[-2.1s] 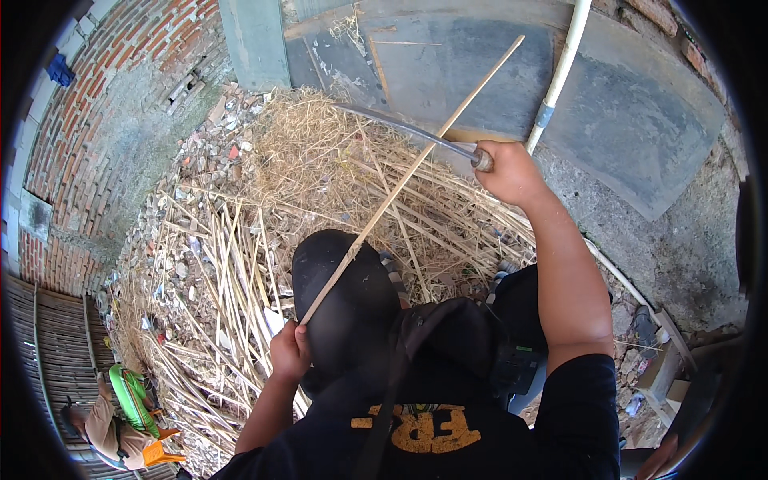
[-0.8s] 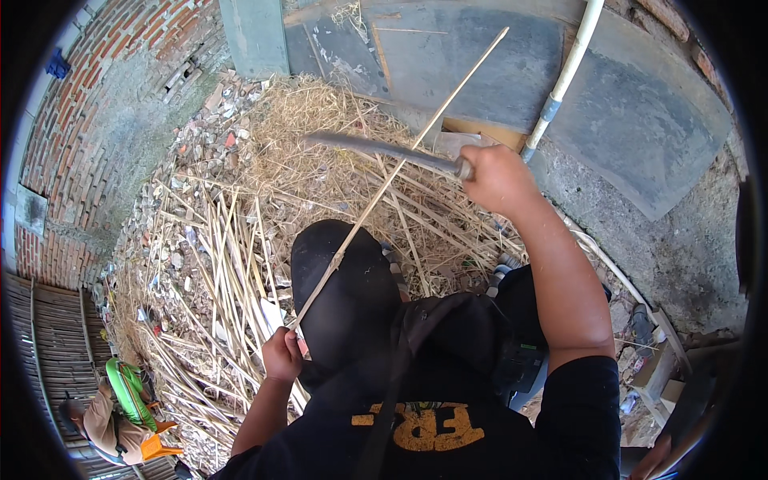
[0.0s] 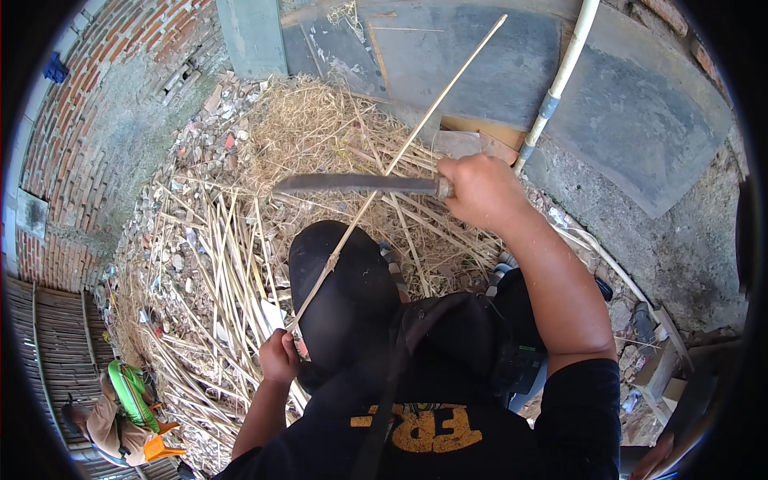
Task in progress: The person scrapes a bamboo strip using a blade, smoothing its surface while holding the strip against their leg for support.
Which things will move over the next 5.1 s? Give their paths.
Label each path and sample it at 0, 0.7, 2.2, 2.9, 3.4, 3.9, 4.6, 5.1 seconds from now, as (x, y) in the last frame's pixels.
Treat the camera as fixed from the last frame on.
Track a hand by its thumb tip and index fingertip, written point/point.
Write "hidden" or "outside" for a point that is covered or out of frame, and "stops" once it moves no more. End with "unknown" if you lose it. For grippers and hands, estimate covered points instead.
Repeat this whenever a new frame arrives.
machete with wooden handle: (366, 182) (352, 203) (393, 149) (446, 90) (457, 95) (481, 95) (479, 161) (478, 165)
thin pale bamboo strip: (390, 169) (400, 188) (392, 179) (297, 185) (273, 297) (273, 297) hidden hidden
dark bamboo strip: hidden hidden hidden hidden hidden hidden (286, 279) (272, 287)
left hand: (287, 331)/(287, 342) (287, 331)/(285, 341) (279, 332)/(280, 343) (260, 347)/(265, 357) (250, 389)/(240, 396) (306, 355)/(296, 359) (315, 353)/(301, 355) (286, 353)/(292, 360)
right hand: (458, 198)/(450, 181) (438, 203)/(435, 189) (465, 178)/(458, 165) (468, 166)/(476, 159) (479, 163)/(488, 161) (512, 159)/(523, 158) (523, 204)/(531, 194) (523, 204)/(530, 195)

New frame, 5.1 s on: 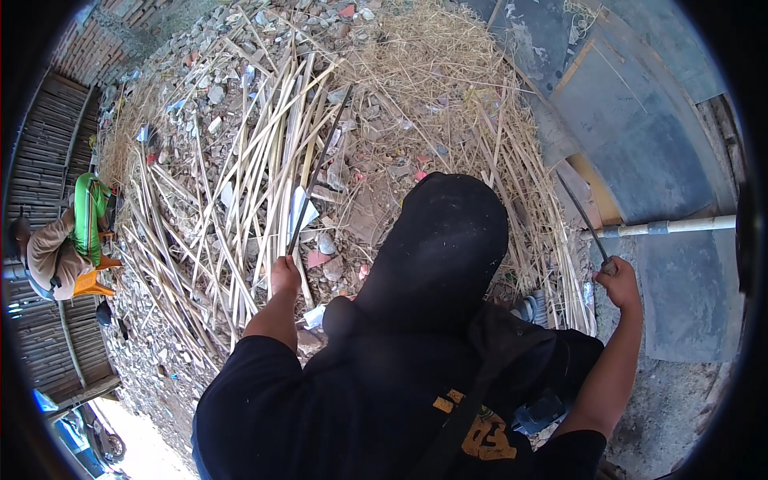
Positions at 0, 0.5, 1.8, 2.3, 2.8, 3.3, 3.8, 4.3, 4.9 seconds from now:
dark bamboo strip: (313, 178) (242, 181) (236, 186) (236, 186) (251, 183) (239, 192) (239, 192) (239, 192) hidden
wide pale bamboo strip: hidden hidden hidden hidden hidden hidden hidden (281, 186) (217, 172)
left hand: (289, 254)/(289, 263) (265, 253)/(255, 249) (282, 253)/(262, 243) (281, 247)/(255, 235) (291, 245)/(272, 241) (286, 248)/(265, 244) (285, 254)/(266, 241) (288, 250)/(284, 253) (186, 222)/(177, 235)

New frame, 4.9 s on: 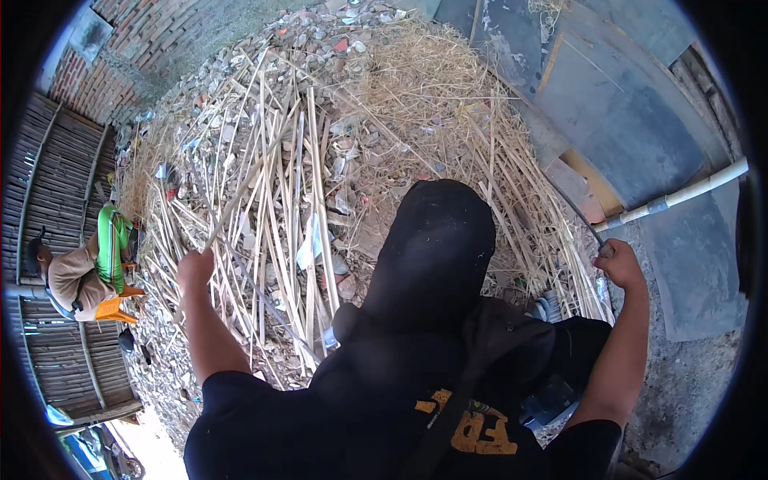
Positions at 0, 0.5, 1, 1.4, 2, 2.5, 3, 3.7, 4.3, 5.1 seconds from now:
machete with wooden handle: (577, 212) (578, 212) (584, 167) (512, 199) (529, 172) (521, 179) (552, 166) (544, 165) stops
wide pale bamboo strip: (234, 202) (151, 123) (513, 184) (528, 176) (534, 207) (537, 197) (533, 208) (533, 192) stops
left hand: (207, 247)/(199, 259) (106, 224)/(103, 238) (351, 266)/(351, 286) (377, 271)/(359, 278) (384, 284)/(368, 288) stops
right hand: (595, 264)/(605, 258) (592, 259)/(600, 248) (601, 232)/(610, 225) (567, 246)/(571, 232) (565, 242)/(567, 225) (568, 238)/(571, 222) (586, 230)/(589, 215) (576, 231)/(579, 218) (580, 231)/(582, 221) (581, 228)/(586, 218)

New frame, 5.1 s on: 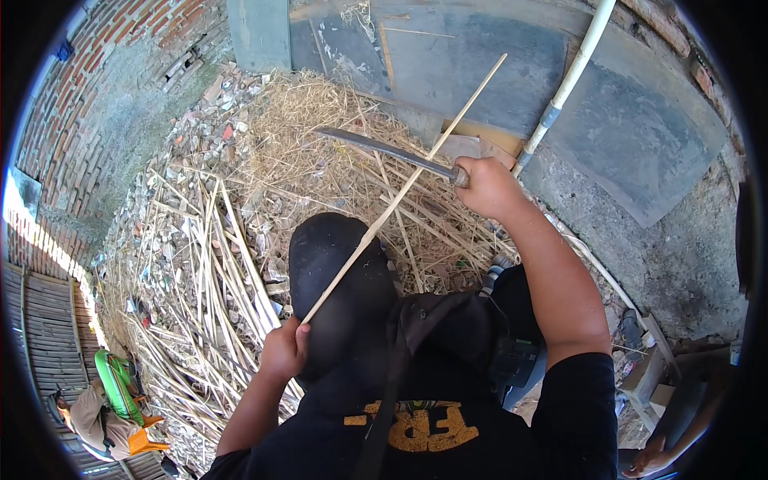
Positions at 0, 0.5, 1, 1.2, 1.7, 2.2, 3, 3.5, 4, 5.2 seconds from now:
machete with wooden handle: (394, 151) (376, 180) (373, 195) (396, 163) (383, 167) (381, 194) (386, 169) (371, 190) (380, 186) (361, 200)
right hand: (461, 188)/(462, 176) (456, 198)/(454, 182) (458, 205)/(454, 195) (467, 190)/(464, 180) (456, 200)/(454, 183) (462, 204)/(458, 192) (463, 195)/(459, 177) (454, 204)/(454, 189) (458, 204)/(454, 193) (447, 208)/(441, 195)

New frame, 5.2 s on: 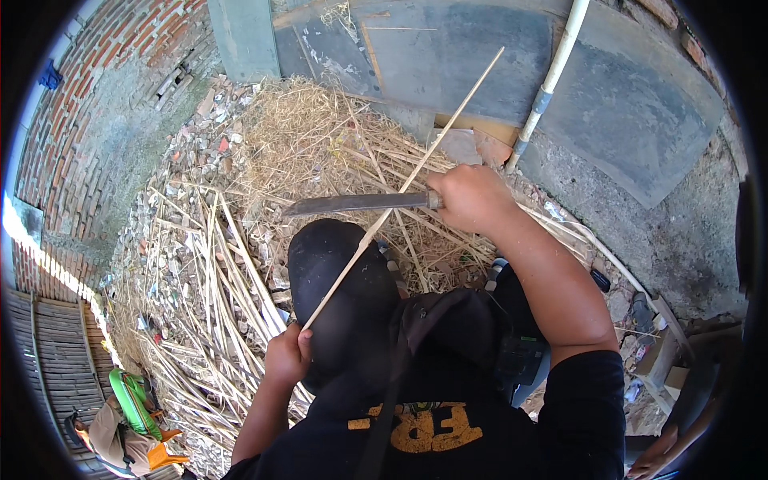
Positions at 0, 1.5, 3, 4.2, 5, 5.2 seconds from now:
machete with wooden handle: (364, 202) (401, 152) (388, 184) (406, 189) (390, 207) (387, 211)
wide pale bamboo strip: (403, 190) (416, 190) (424, 187) (420, 209) stops
right hand: (451, 207)/(444, 194) (475, 185)/(470, 169) (476, 194)/(467, 178) (485, 192)/(476, 179) (475, 207)/(464, 189) (474, 210)/(463, 194)

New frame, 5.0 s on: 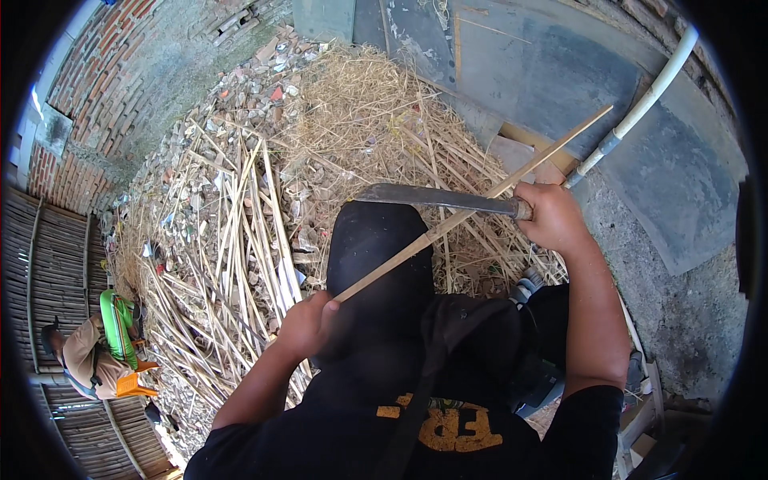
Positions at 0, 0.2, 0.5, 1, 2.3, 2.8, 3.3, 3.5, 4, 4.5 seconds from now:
machete with wooden handle: (444, 198) (440, 202) (456, 169) (472, 149) (473, 148) (458, 160) (441, 177) (483, 141) (475, 150) (522, 98)
wide pale bamboo strip: (476, 206) (474, 203) (477, 200) (471, 202) (467, 194) (463, 182) (460, 186) (456, 196) stops
left hand: (335, 302)/(326, 307) (337, 303)/(328, 307) (342, 300)/(331, 304) (341, 300)/(329, 305) (339, 293)/(323, 304) (338, 293)/(324, 305) (329, 298)/(318, 310) (326, 301)/(315, 314) (328, 299)/(315, 313) (315, 305)/(306, 319)
right hand: (525, 220)/(519, 200) (524, 223)/(517, 204) (522, 217)/(520, 201) (527, 201)/(527, 183) (527, 197)/(529, 184) (521, 204)/(524, 190) (520, 207)/(518, 188) (531, 199)/(532, 185) (532, 198)/(531, 184) (525, 178)/(532, 175)

